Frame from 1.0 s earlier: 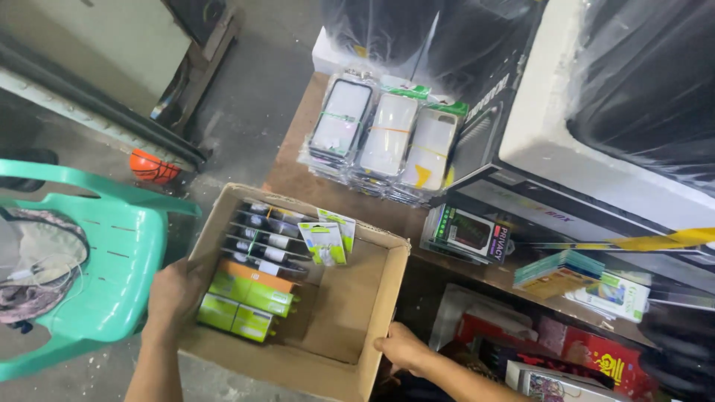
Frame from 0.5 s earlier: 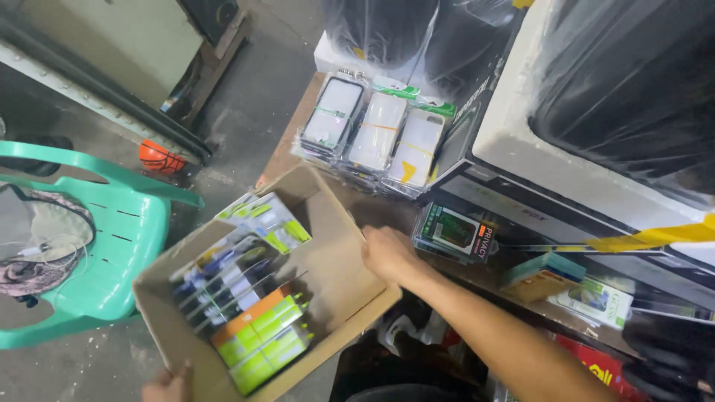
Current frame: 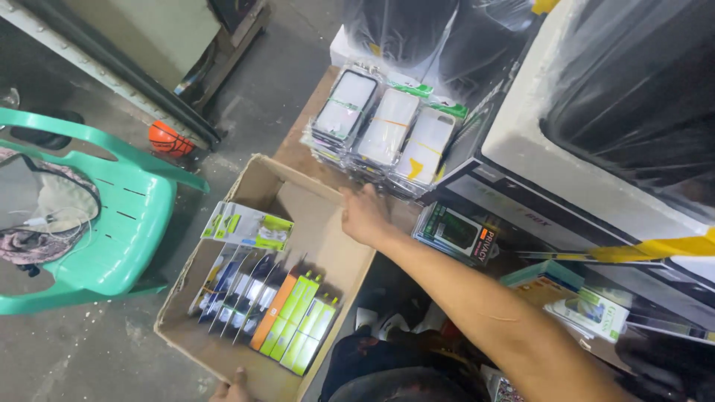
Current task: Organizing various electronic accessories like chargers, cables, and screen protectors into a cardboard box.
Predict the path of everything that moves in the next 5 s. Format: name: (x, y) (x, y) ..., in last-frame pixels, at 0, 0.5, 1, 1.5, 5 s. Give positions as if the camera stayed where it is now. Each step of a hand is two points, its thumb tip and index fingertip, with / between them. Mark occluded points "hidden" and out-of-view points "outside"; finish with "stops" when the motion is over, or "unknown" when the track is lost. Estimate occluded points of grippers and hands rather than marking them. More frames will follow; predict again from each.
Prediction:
open cardboard box of packaged accessories: (268, 281) (287, 275) (276, 278) (260, 270) hidden
left hand: (243, 373)/(236, 368) (259, 351)/(252, 344) (237, 352)/(233, 341) (227, 355)/(224, 349) unknown
right hand: (348, 214)/(343, 190) (385, 230)/(406, 198) (381, 260)/(377, 263) (367, 258)/(369, 259) (360, 283)/(346, 281)

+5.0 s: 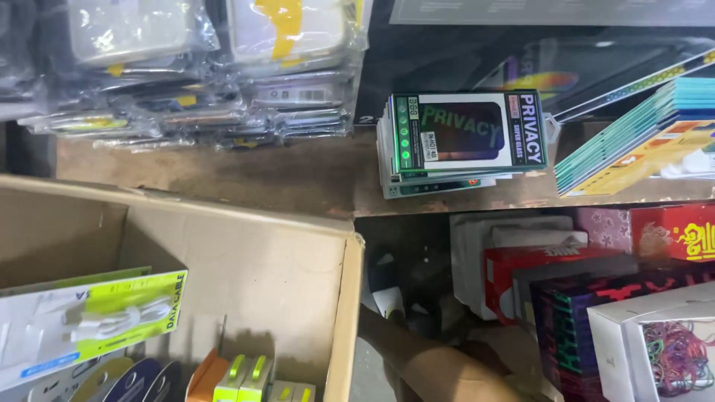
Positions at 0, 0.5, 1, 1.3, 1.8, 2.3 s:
open cardboard box of packaged accessories: hidden hidden (164, 393) outside outside outside
right hand: (331, 316)/(314, 318) (350, 317)/(340, 315) (323, 359)/(333, 329) (291, 367)/(277, 348) (298, 350)/(288, 319) (287, 334)/(294, 296)

